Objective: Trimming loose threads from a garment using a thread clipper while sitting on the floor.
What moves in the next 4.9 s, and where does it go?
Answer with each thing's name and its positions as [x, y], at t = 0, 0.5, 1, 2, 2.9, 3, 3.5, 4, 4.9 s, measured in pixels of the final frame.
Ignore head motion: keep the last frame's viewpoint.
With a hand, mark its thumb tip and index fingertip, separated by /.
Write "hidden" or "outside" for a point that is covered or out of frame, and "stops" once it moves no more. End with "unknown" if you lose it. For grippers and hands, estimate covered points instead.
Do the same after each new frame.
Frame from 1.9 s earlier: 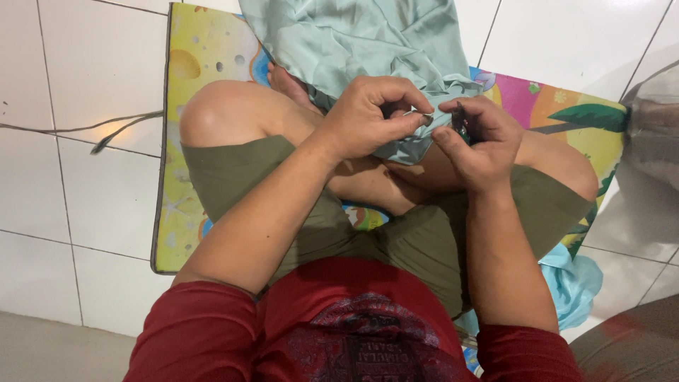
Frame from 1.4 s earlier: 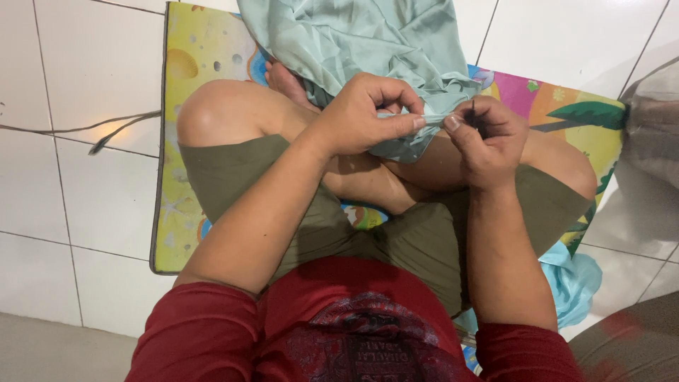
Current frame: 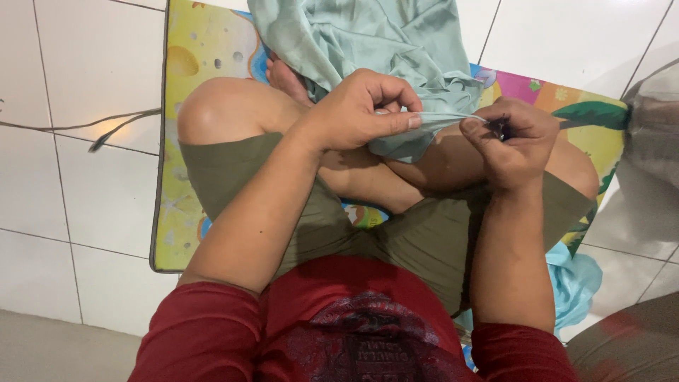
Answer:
pale green satin garment: [373, 51] [377, 53] [376, 53] [379, 52] [382, 51] [382, 50] [383, 44] stops
black thread clipper: [499, 128] [477, 133] [457, 131] [493, 134] [444, 123] [445, 122] [478, 122] [465, 122] [465, 124]
left hand: [414, 125]/[416, 121] [416, 127]/[423, 125] [422, 130]/[427, 127] [401, 120]/[406, 125] [409, 118]/[423, 111] [412, 122]/[426, 115] [412, 115]/[421, 112] [414, 109]/[419, 106] [413, 119]/[419, 113]
right hand: [468, 126]/[475, 126] [449, 141]/[458, 109] [428, 133]/[443, 114] [467, 138]/[477, 134] [427, 125]/[434, 107] [425, 123]/[432, 105] [448, 116]/[452, 120] [437, 124]/[445, 102] [436, 121]/[446, 120]

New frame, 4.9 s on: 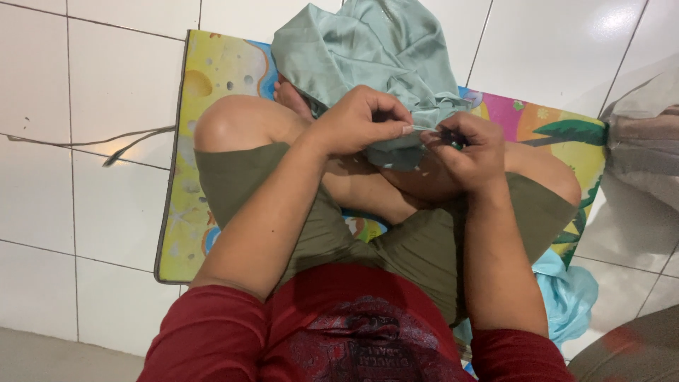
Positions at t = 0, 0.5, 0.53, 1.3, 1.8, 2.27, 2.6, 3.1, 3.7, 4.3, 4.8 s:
black thread clipper: [453, 139] [466, 129] [467, 128] [428, 142] [480, 132] [451, 135] [433, 136] [450, 139] [451, 137] [433, 142] [463, 136]
right hand: [427, 136]/[436, 135] [436, 127]/[450, 108] [436, 128]/[449, 107] [409, 141]/[416, 123] [448, 128]/[456, 129] [423, 135]/[428, 113] [415, 131]/[419, 120] [420, 132]/[426, 132] [422, 138]/[430, 118] [406, 144]/[420, 120] [433, 128]/[436, 128]

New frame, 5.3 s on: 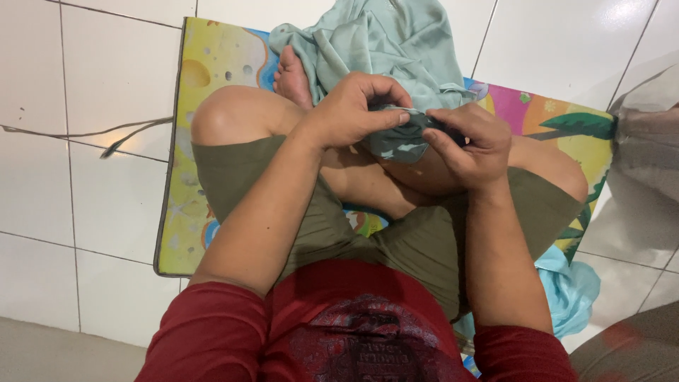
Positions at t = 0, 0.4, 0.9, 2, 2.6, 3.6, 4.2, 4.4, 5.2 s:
pale green satin garment: [386, 58] [387, 58] [384, 59] [389, 61] [387, 62] [391, 66] [392, 54] [390, 58] [400, 61]
black thread clipper: [448, 131] [438, 134] [465, 130] [440, 134] [456, 133] [468, 137] [458, 133] [449, 133] [499, 130]
left hand: [402, 119]/[407, 113] [406, 128]/[410, 120] [407, 133]/[408, 123] [413, 130]/[414, 123] [411, 135]/[408, 133] [412, 101]/[409, 122] [424, 113]/[422, 131] [428, 122]/[422, 130] [399, 91]/[393, 110]
right hand: [427, 135]/[433, 114] [417, 129]/[421, 116] [435, 125]/[449, 129] [418, 133]/[426, 117] [426, 129]/[437, 133] [435, 134]/[449, 108] [414, 136]/[439, 97] [416, 135]/[426, 134] [464, 126]/[480, 140]

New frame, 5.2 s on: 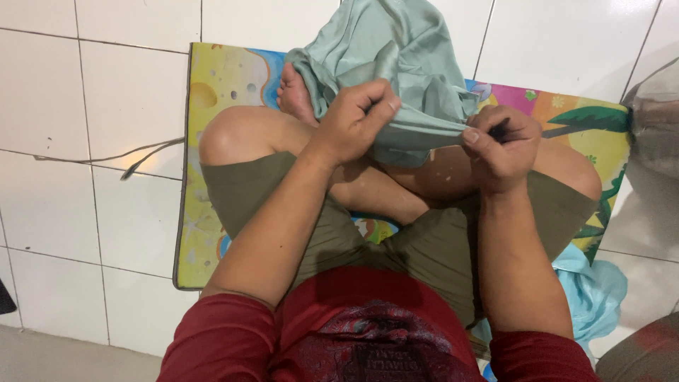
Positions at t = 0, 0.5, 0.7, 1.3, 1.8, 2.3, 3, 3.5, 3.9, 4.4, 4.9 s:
pale green satin garment: [395, 70] [390, 73] [391, 73] [385, 74] [398, 72] [387, 73] [407, 93] [382, 72] [390, 77] [392, 78] [387, 73]
black thread clipper: [501, 132] [464, 134] [446, 133] [444, 134] [493, 133] [475, 136] [594, 122] [476, 140] [505, 133] [518, 122] [447, 136]
left hand: [394, 100]/[390, 119] [396, 96]/[396, 125] [400, 100]/[397, 135] [408, 113]/[404, 143] [379, 94]/[392, 84] [407, 123]/[417, 125] [343, 70]/[363, 60] [425, 148]/[437, 125] [412, 142]/[410, 138] [405, 132]/[410, 136] [410, 129]/[413, 130]
right hand: [464, 130]/[482, 143] [433, 132]/[441, 109] [422, 128]/[428, 115] [412, 140]/[423, 121] [464, 142]/[476, 140] [440, 145]/[457, 153] [546, 132]/[555, 137] [440, 157]/[460, 157] [466, 143]/[487, 152] [485, 132]/[498, 133] [427, 135]/[428, 120]

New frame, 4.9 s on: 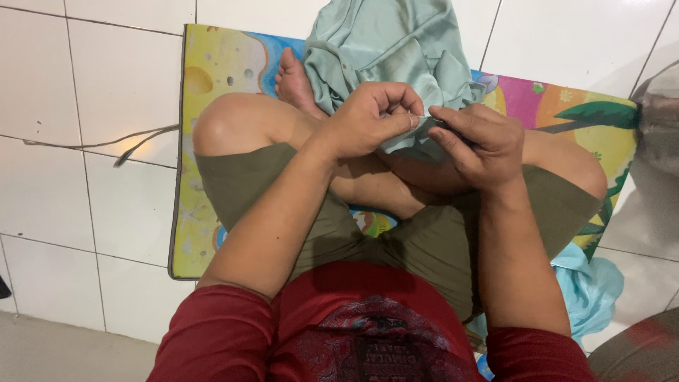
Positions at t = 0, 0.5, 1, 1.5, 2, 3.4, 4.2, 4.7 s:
pale green satin garment: [395, 62] [393, 64] [413, 75] [400, 63] [399, 63] [398, 65] [409, 65] [404, 63]
black thread clipper: [454, 129] [449, 133] [569, 108] [452, 133] [440, 135] [437, 132] [477, 128] [447, 130]
left hand: [416, 122]/[419, 123] [431, 127]/[435, 128] [392, 122]/[393, 127] [409, 115]/[419, 119] [419, 117]/[421, 127] [413, 127]/[421, 129] [405, 116]/[413, 114] [419, 120]/[424, 121]
right hand: [433, 128]/[435, 112] [411, 139]/[423, 111] [536, 104]/[546, 109] [427, 143]/[440, 114] [424, 131]/[429, 119] [423, 129]/[427, 117] [450, 133]/[464, 97] [424, 126]/[433, 113]

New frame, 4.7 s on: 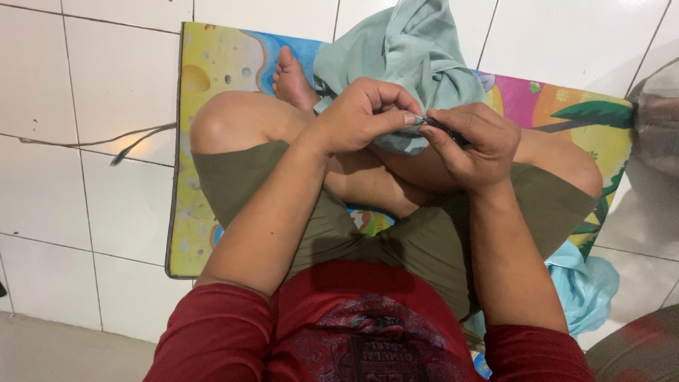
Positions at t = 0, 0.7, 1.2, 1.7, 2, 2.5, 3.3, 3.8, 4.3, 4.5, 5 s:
pale green satin garment: [403, 62] [407, 67] [405, 65] [403, 67] [406, 70] [409, 73] [407, 71] [417, 84] [413, 77] stops
black thread clipper: [446, 129] [485, 126] [448, 130] [456, 132] [487, 125] [467, 133] [449, 132] [492, 127] [446, 131] [446, 132] [467, 133]
left hand: [418, 119]/[423, 120] [410, 117]/[410, 119] [412, 117]/[416, 118] [420, 127]/[424, 131] [404, 124]/[405, 124] [409, 120]/[410, 122] [423, 130]/[426, 130] [402, 123]/[408, 120] [418, 123]/[422, 125] stops
right hand: [423, 125]/[431, 113] [451, 115]/[468, 123] [427, 130]/[433, 117] [418, 132]/[430, 122] [450, 116]/[461, 122] [436, 133]/[445, 111] [416, 137]/[431, 124] [461, 128]/[482, 94] [424, 130]/[432, 114] [423, 132]/[432, 113] [431, 129]/[444, 130]

